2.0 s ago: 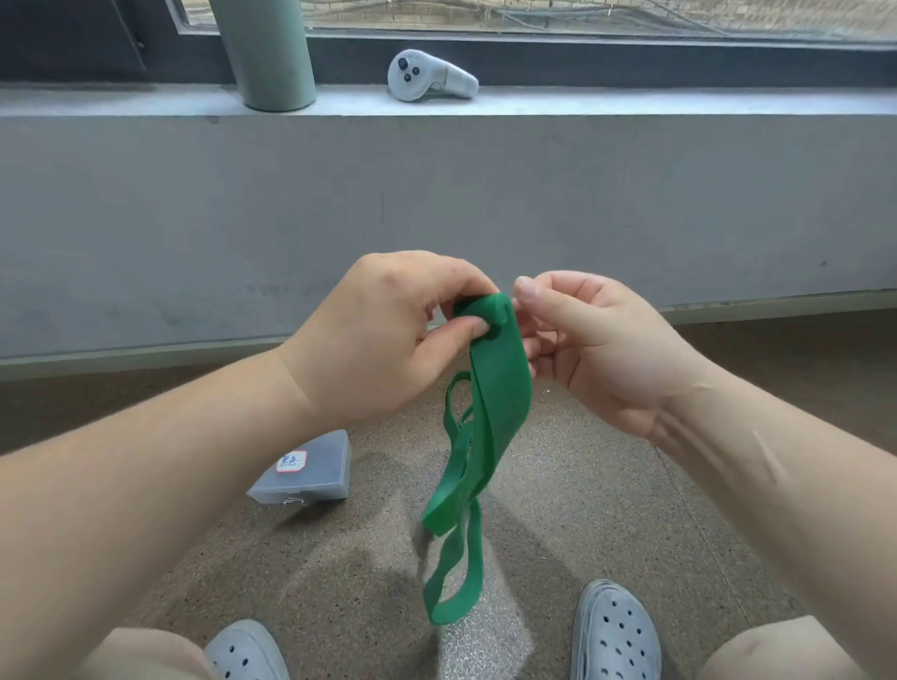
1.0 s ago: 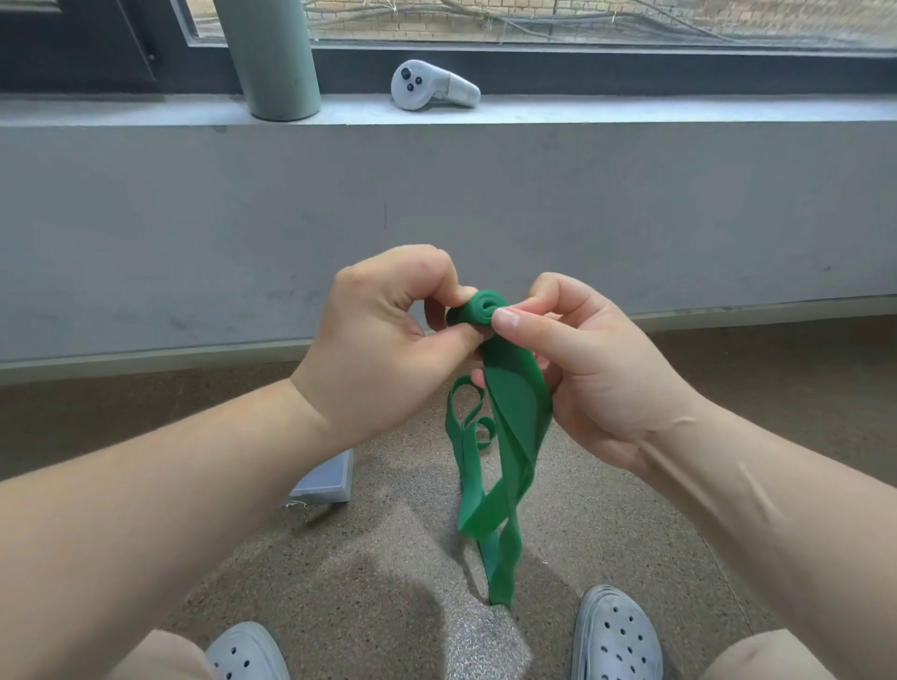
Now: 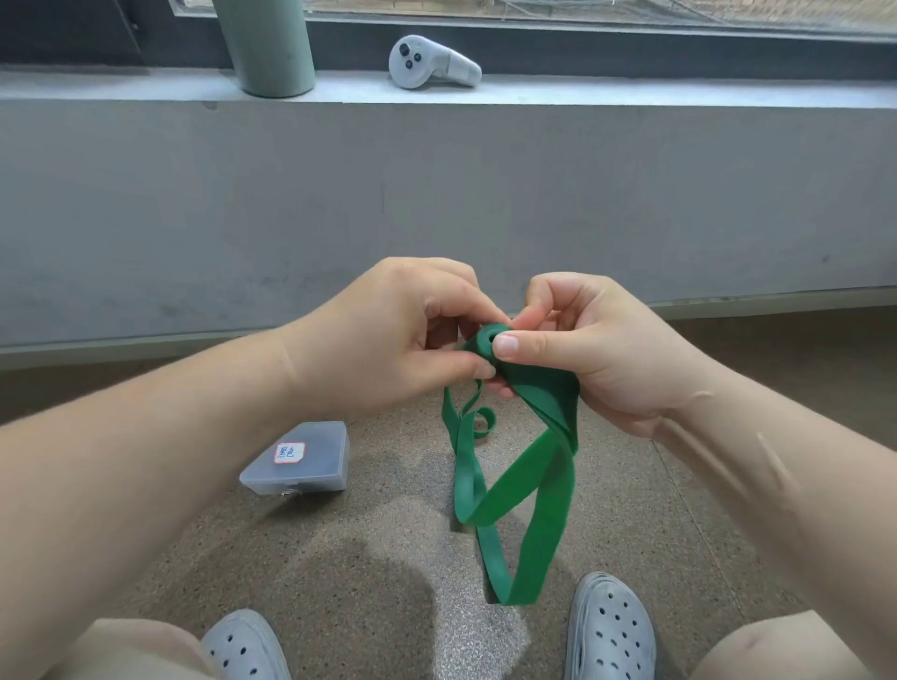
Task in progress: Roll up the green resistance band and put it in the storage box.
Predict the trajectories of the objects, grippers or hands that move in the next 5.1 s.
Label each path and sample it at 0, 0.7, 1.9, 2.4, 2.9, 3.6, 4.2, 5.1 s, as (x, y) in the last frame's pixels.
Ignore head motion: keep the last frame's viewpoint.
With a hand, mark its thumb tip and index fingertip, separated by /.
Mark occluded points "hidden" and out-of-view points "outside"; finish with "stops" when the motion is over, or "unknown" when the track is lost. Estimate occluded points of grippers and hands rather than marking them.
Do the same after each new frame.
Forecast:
green resistance band: (521, 376) (510, 340) (539, 367) (530, 359) (523, 348) (531, 332) (526, 351) (516, 330)
left hand: (490, 364)/(509, 335) (476, 304)/(465, 297) (517, 360)/(492, 327) (509, 345)/(509, 310) (508, 321)/(484, 293) (506, 326)/(477, 306) (495, 325)/(511, 295) (502, 296)/(484, 278)
right hand: (497, 353)/(527, 338) (520, 323)/(510, 303) (517, 342)/(551, 330) (520, 316)/(534, 319) (520, 311)/(531, 307) (521, 296)/(548, 303) (514, 310)/(518, 308) (518, 300)/(538, 291)

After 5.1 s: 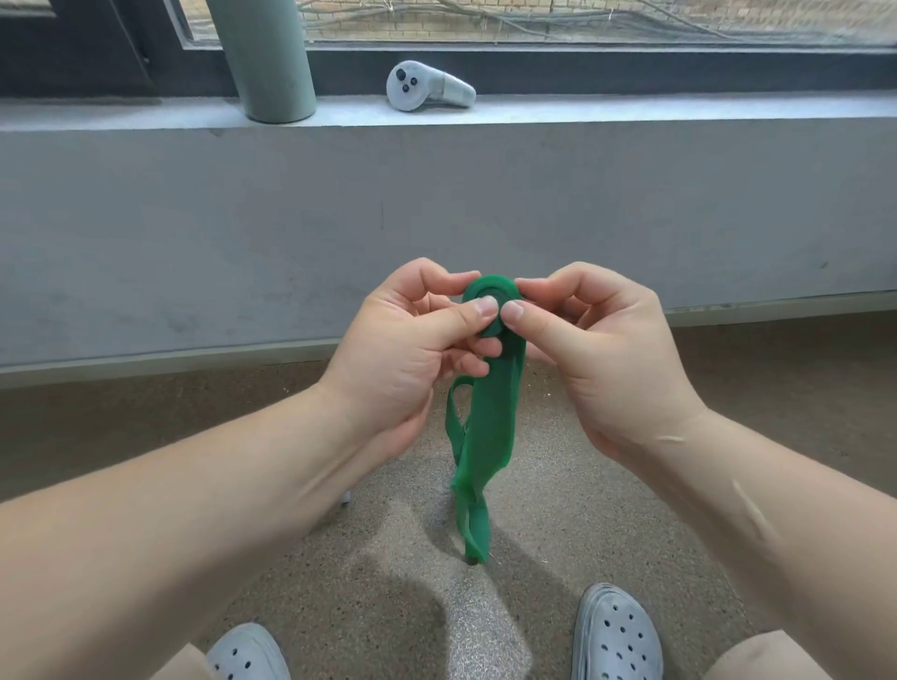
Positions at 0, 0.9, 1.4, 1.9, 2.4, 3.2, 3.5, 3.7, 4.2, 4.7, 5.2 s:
green resistance band: (505, 344) (493, 303) (505, 323) (504, 374) (503, 302) (504, 341) (501, 363) (501, 351) (496, 330) (507, 372) (490, 415)
left hand: (491, 312)/(472, 295) (474, 280)/(473, 238) (489, 296)/(466, 271) (483, 372)/(503, 321) (479, 285)/(484, 237) (487, 324)/(453, 305) (481, 338)/(509, 296) (474, 327)/(497, 288) (470, 307)/(483, 272) (476, 355)/(470, 326) (465, 397)/(486, 368)
right hand: (507, 315)/(524, 306) (505, 297)/(509, 271) (501, 302)/(509, 267) (503, 354)/(510, 324) (511, 294)/(529, 275) (511, 322)/(509, 286) (497, 344)/(529, 318) (507, 326)/(526, 307) (511, 308)/(515, 291) (511, 343)/(506, 318) (485, 394)/(511, 384)

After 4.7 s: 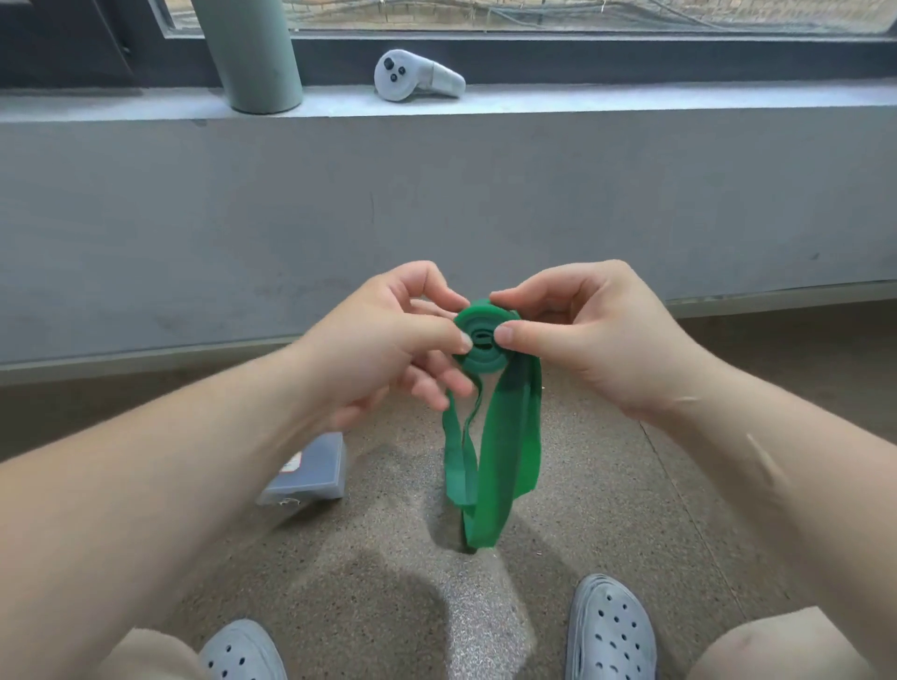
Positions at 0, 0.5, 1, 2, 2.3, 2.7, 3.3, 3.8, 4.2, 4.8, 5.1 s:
green resistance band: (496, 363) (479, 407) (457, 366) (461, 383) (467, 356) (449, 258) (462, 310) (460, 318) (466, 332) (463, 380) (476, 357)
left hand: (464, 346)/(458, 317) (454, 389)/(475, 360) (430, 354)/(445, 320) (446, 361)/(464, 333) (441, 332)/(447, 307) (418, 241)/(417, 206) (435, 291)/(428, 264) (430, 297)/(425, 274) (445, 315)/(431, 295) (454, 358)/(473, 323) (456, 338)/(475, 300)
right hand: (499, 334)/(494, 308) (474, 386)/(500, 375) (471, 351)/(492, 337) (472, 357)/(482, 339) (482, 341)/(472, 310) (478, 272)/(476, 208) (482, 300)/(485, 267) (485, 318)/(478, 290) (482, 323)/(482, 289) (475, 354)/(494, 322) (494, 338)/(493, 309)

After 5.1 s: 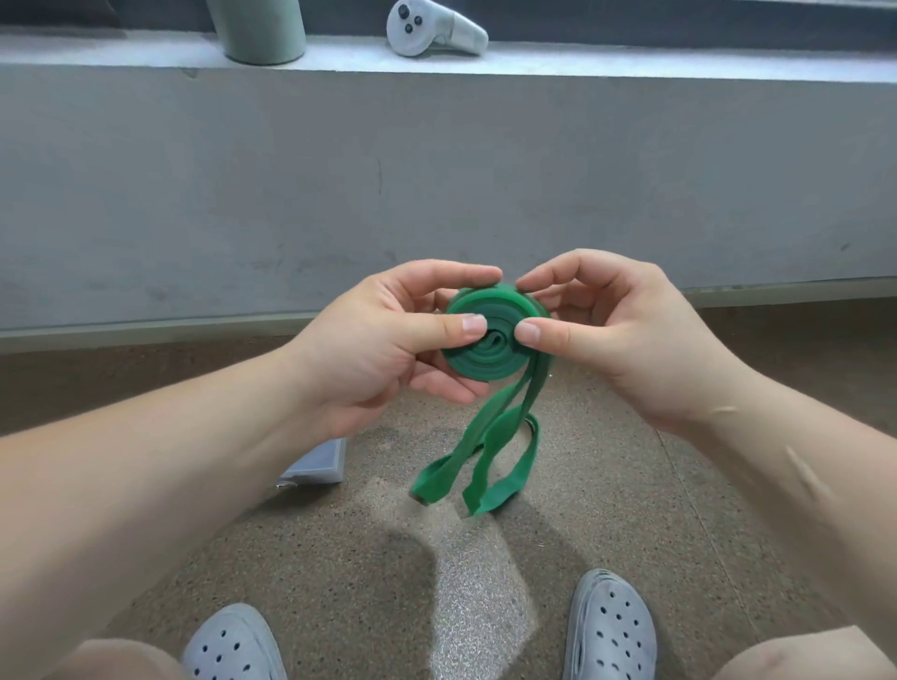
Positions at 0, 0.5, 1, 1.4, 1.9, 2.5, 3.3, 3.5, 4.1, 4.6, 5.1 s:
green resistance band: (502, 356) (483, 408) (500, 359) (497, 343) (494, 331) (509, 395) (496, 342) (493, 340) (487, 332) (480, 322) (490, 291)
left hand: (481, 334)/(504, 290) (466, 388)/(482, 352) (480, 345)/(500, 290) (479, 321)/(489, 276) (478, 315)/(473, 278) (492, 371)/(515, 337) (482, 318)/(468, 291) (479, 316)/(464, 285) (470, 304)/(456, 277) (469, 291)/(442, 277) (471, 265)/(435, 241)
right hand: (524, 335)/(522, 300) (489, 380)/(513, 355) (523, 337)/(510, 301) (511, 315)/(526, 308) (513, 318)/(535, 312) (516, 360)/(531, 336) (516, 344)/(513, 293) (520, 342)/(509, 295) (522, 331)/(499, 296) (516, 305)/(512, 278) (531, 281)/(526, 262)

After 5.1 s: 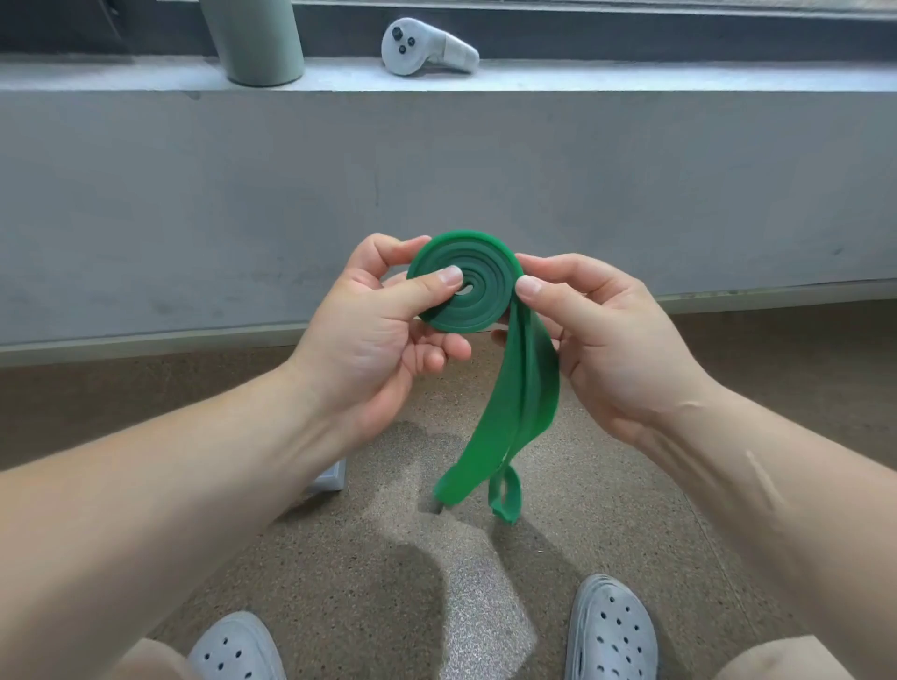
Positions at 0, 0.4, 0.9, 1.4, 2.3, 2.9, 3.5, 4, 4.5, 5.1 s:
green resistance band: (476, 300) (478, 309) (504, 361) (492, 354) (472, 399) (481, 343) (481, 335) (487, 335) (472, 364) (476, 351)
left hand: (458, 275)/(424, 253) (463, 283)/(426, 263) (474, 339)/(480, 271) (473, 334)/(486, 290) (459, 363)/(485, 335) (454, 321)/(469, 277) (457, 300)/(470, 283) (460, 310)/(476, 280) (462, 348)/(490, 301) (464, 336)/(465, 295)
right hand: (516, 290)/(511, 271) (502, 298)/(519, 293) (524, 330)/(531, 312) (514, 323)/(513, 306) (494, 368)/(504, 342) (511, 324)/(518, 296) (510, 336)/(509, 294) (519, 317)/(507, 277) (498, 337)/(512, 304) (513, 330)/(495, 295)

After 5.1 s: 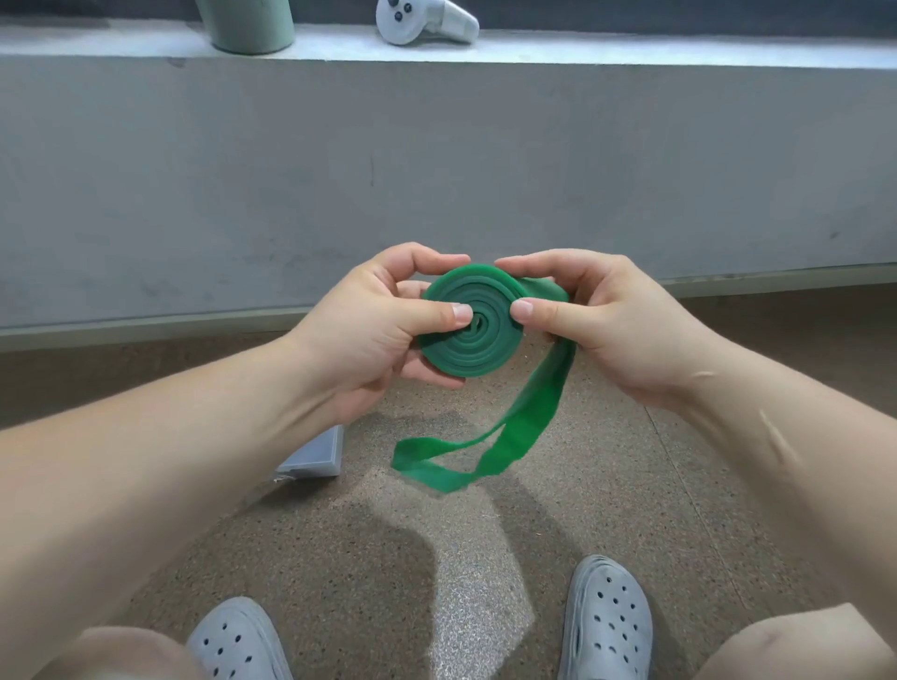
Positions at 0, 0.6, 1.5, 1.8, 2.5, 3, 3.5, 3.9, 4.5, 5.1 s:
green resistance band: (481, 332) (482, 325) (478, 301) (478, 292) (483, 368) (493, 361) (485, 351) (491, 359) (473, 307) (469, 296)
left hand: (469, 317)/(470, 273) (467, 307)/(473, 262) (461, 280)/(455, 236) (459, 275)/(453, 226) (456, 336)/(480, 290) (484, 333)/(498, 293) (467, 322)/(492, 277) (481, 315)/(488, 287) (455, 276)/(456, 246) (447, 268)/(443, 239)
right hand: (519, 311)/(500, 274) (540, 300)/(513, 277) (525, 282)/(512, 257) (527, 276)/(513, 251) (508, 332)/(492, 305) (519, 326)/(528, 306) (514, 323)/(515, 302) (518, 318)/(527, 307) (529, 316)/(520, 280) (532, 349)/(517, 340)

